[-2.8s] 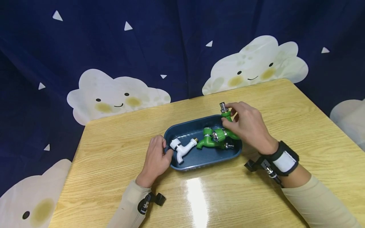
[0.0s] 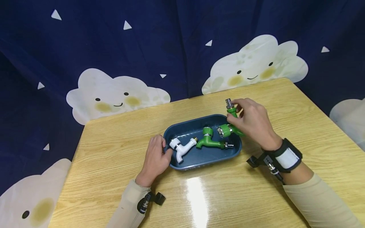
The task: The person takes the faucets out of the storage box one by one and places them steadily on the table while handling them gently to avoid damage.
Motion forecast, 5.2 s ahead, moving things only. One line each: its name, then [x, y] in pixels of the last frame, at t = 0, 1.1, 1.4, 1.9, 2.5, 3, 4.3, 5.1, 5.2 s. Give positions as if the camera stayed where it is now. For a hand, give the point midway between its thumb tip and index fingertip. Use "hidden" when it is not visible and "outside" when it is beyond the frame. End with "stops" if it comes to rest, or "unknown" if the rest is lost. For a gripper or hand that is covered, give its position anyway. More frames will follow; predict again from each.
green faucet with chrome fittings: [232, 125] [234, 124] [235, 124] [236, 123] [238, 121] [238, 122] [240, 121] stops
right hand: [231, 110] [234, 108] [235, 108] [236, 106] [238, 106] [239, 106] [240, 105] stops

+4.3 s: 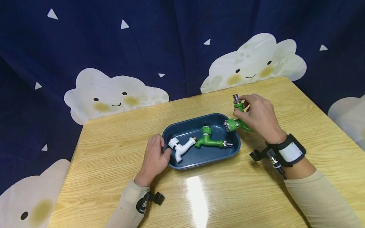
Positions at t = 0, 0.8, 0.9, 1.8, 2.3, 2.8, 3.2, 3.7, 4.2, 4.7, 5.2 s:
green faucet with chrome fittings: [238, 120] [241, 120] [241, 120] [242, 119] [242, 118] [244, 118] [245, 117] stops
right hand: [239, 104] [241, 104] [241, 104] [242, 104] [243, 103] [246, 102] [246, 102] stops

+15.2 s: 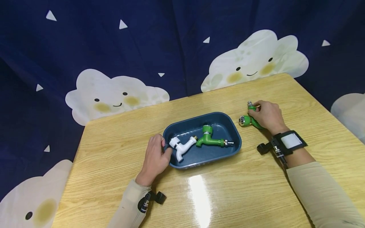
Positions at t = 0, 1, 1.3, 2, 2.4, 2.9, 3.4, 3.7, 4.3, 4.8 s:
right hand: [253, 108] [254, 107] [254, 104] [249, 102] [243, 103] [236, 104] [230, 108] [228, 110] [220, 118] [210, 129]

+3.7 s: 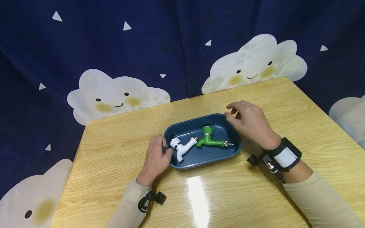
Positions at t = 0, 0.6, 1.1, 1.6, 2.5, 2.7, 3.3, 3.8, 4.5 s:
right hand: [228, 111] [221, 119] [211, 130] [208, 136] [208, 138] [207, 138] [208, 139] stops

